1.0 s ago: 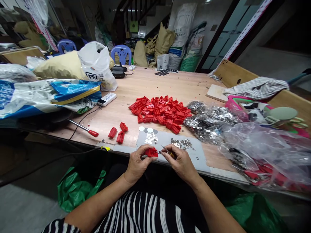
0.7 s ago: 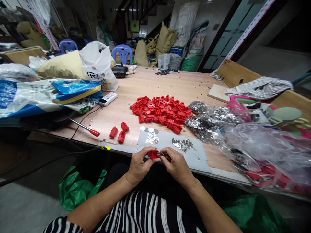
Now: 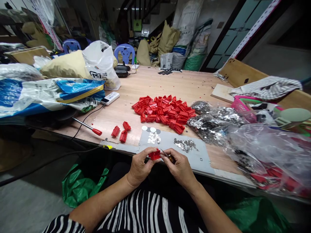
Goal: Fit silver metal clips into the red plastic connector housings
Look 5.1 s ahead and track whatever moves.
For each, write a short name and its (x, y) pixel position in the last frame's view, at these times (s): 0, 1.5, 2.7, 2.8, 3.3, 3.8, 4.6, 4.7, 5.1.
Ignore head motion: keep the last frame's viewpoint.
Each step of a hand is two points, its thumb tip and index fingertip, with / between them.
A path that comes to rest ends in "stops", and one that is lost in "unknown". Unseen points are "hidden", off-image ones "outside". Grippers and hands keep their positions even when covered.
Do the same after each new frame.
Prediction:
red plastic connector housing: (155, 155) (155, 155) (155, 156) (155, 157) (154, 157) (150, 150) stops
small yellow-handled screwdriver: (167, 155) (167, 154) (169, 153) (168, 153) (166, 154) (161, 155) (156, 156) stops
left hand: (158, 159)/(158, 150) (155, 157)/(159, 149) (158, 159)/(158, 150) (158, 160)/(158, 150) (158, 161)/(157, 151) (152, 155)/(156, 145) stops

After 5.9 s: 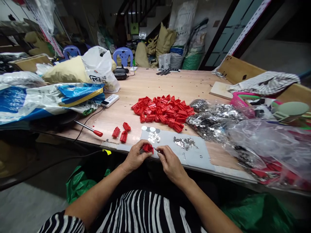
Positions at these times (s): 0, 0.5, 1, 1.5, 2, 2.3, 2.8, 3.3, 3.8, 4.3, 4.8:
red plastic connector housing: (148, 148) (152, 151) (152, 152) (153, 153) (123, 135) stops
red plastic connector housing: hidden hidden hidden (178, 127) (178, 127) (175, 127) (153, 151) (148, 149) (147, 150) (148, 151) (149, 151)
small yellow-handled screwdriver: (158, 151) (161, 153) (161, 153) (159, 154) (183, 130) (180, 128) (167, 154) (177, 137) (172, 145) (173, 143) (176, 138)
left hand: (152, 152)/(152, 144) (150, 148)/(151, 148) (149, 148)/(153, 148) (151, 150)/(149, 152) (135, 138)/(129, 132) (134, 140)/(127, 130) (157, 152)/(155, 147) (153, 154)/(150, 147) (152, 153)/(149, 147) (153, 155)/(150, 148) (153, 156)/(150, 148)
right hand: (159, 153)/(156, 151) (159, 156)/(153, 145) (159, 154)/(153, 147) (156, 156)/(153, 147) (180, 132)/(181, 128) (179, 130)/(179, 131) (163, 153)/(161, 153) (175, 138)/(176, 139) (172, 144)/(170, 142) (173, 144)/(170, 142) (171, 139)/(172, 140)

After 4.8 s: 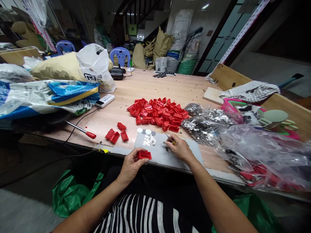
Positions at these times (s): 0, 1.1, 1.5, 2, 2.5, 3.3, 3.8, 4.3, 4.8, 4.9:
red plastic connector housing: (144, 155) (145, 159) (145, 159) (147, 161) (145, 157) (136, 152) (135, 150) (137, 151) (140, 152) (140, 153)
small yellow-handled screwdriver: (172, 140) (157, 156) (157, 156) (160, 154) (162, 151) (152, 142) (152, 142) (154, 150) (154, 155) (154, 155)
silver metal clip: (165, 144) (152, 155) (151, 155) hidden hidden hidden hidden hidden hidden hidden
silver metal clip: hidden hidden hidden hidden hidden hidden (148, 143) (148, 151) (149, 156) (149, 156)
left hand: (148, 159)/(145, 151) (150, 161)/(150, 152) (150, 160)/(150, 152) (151, 162)/(153, 154) (150, 161)/(148, 153) (143, 155)/(140, 148) (142, 154)/(139, 147) (142, 151)/(140, 140) (143, 153)/(144, 141) (144, 154)/(144, 142)
right hand: (166, 142)/(167, 143) (156, 157)/(152, 158) (154, 157)/(150, 159) (153, 157)/(156, 157) (156, 153)/(157, 156) (152, 143)/(150, 144) (150, 143)/(149, 144) (150, 151)/(147, 151) (151, 158)/(146, 158) (151, 158)/(146, 156)

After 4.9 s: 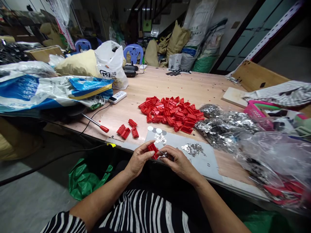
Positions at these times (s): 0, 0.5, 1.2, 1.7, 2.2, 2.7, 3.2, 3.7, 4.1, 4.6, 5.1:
small yellow-handled screwdriver: (165, 155) (166, 152) (161, 156) (158, 156) (163, 153) (170, 154) (165, 154) (158, 153) stops
left hand: (155, 152)/(155, 140) (157, 156)/(156, 143) (155, 155)/(159, 145) (154, 155)/(158, 147) (156, 155)/(155, 146) (160, 161)/(159, 148) (156, 154)/(156, 144) (153, 153)/(158, 143) (154, 153)/(157, 144) stops
right hand: (162, 157)/(157, 155) (165, 154)/(159, 150) (162, 156)/(158, 155) (161, 157)/(157, 157) (163, 155)/(159, 152) (162, 154)/(166, 156) (164, 155)/(160, 152) (160, 155)/(156, 152) (160, 155)/(156, 153) stops

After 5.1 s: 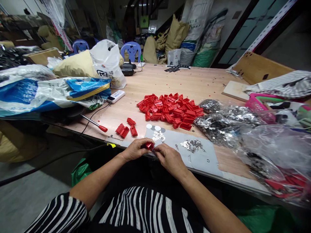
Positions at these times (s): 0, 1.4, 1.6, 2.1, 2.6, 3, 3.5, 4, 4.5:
red plastic connector housing: (150, 146) (150, 149) (151, 150) (151, 148) (131, 136) (126, 134) stops
red plastic connector housing: hidden hidden hidden hidden (156, 117) (156, 117) (159, 123) (152, 154) (157, 154)
small yellow-handled screwdriver: (156, 151) (159, 149) (160, 147) (159, 148) (162, 127) (164, 125) (165, 122) (184, 150) (180, 145)
left hand: (152, 150)/(155, 144) (148, 143)/(151, 144) (149, 143)/(151, 145) (149, 144)/(148, 146) (135, 138)/(133, 132) (140, 145)/(142, 138) (142, 140)/(141, 133) (156, 154)/(153, 146) (155, 148)/(159, 144)
right hand: (157, 152)/(153, 151) (158, 150)/(152, 146) (160, 146)/(153, 147) (152, 151)/(152, 145) (161, 130)/(159, 124) (159, 117)/(157, 114) (161, 123)/(160, 123) (177, 149)/(175, 149) (179, 145)/(177, 144)

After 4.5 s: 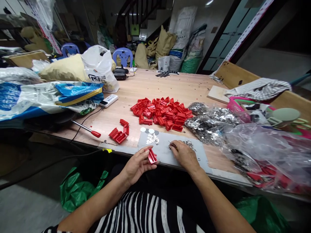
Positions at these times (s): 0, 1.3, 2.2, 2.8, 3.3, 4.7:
red plastic connector housing: (152, 156) (152, 159) (151, 158) (152, 160) (153, 161) (144, 152)
small yellow-handled screwdriver: (173, 146) (172, 154) (169, 161) (164, 163) (171, 160) (160, 142)
silver metal clip: (170, 147) (162, 155) (160, 161) (158, 160) hidden hidden
left hand: (150, 151)/(153, 147) (149, 153)/(156, 151) (156, 163)/(153, 152) (157, 166)/(156, 154) (157, 166)/(156, 155) (149, 157)/(146, 148)
right hand: (172, 146)/(170, 146) (165, 155)/(166, 156) (163, 161)/(162, 162) (160, 162)/(157, 163) (163, 159)/(163, 160) (159, 144)/(157, 143)

